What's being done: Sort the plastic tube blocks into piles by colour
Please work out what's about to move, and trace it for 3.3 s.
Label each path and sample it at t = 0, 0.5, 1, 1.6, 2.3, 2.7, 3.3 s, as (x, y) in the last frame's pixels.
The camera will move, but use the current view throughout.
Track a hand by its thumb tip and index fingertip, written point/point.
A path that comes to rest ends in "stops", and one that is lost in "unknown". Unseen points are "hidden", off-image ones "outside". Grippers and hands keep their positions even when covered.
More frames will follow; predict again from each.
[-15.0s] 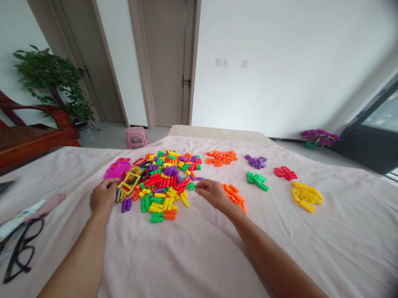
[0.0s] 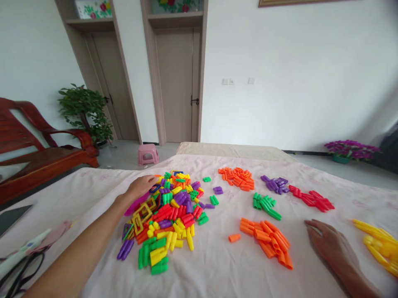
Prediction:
orange single tube block: (234, 238) (234, 238) (234, 238) (234, 238) (234, 238) (246, 241) (253, 242)
short purple double tube block: (218, 190) (218, 190) (218, 190) (218, 203) hidden hidden hidden
right hand: (309, 229)/(305, 222) (310, 229)/(305, 224) (309, 228)/(304, 223) (309, 228)/(303, 223) (311, 230)/(303, 223) (311, 230)/(303, 224) (276, 244)/(270, 223)

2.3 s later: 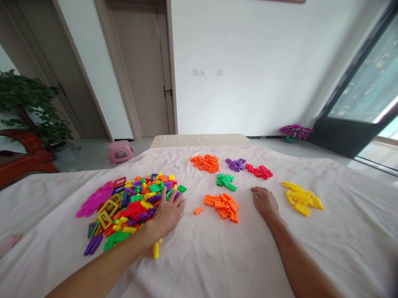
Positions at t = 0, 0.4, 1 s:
orange single tube block: (198, 211) (208, 210) (213, 210)
left hand: (184, 212)/(187, 202) (206, 230)/(206, 213) (86, 199)/(86, 189)
right hand: (255, 193)/(252, 190) (255, 193)/(252, 190) (228, 207)/(226, 193)

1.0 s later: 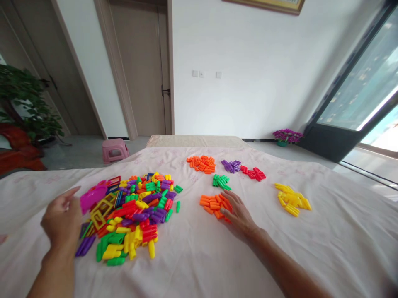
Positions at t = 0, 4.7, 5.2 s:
green single tube block: (178, 207) (189, 192) (233, 180)
right hand: (223, 208)/(221, 194) (191, 193)/(190, 194) (235, 180)/(233, 178)

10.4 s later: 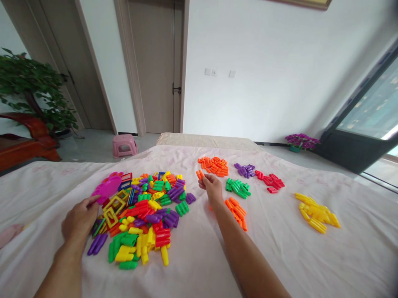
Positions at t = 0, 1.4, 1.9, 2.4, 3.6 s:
red triple tube block: (163, 238) (179, 198) hidden hidden hidden
purple tube block: (176, 191) (176, 191) (176, 191) (176, 191) (183, 186)
right hand: (203, 177)/(203, 176) (179, 205)/(181, 196) unknown

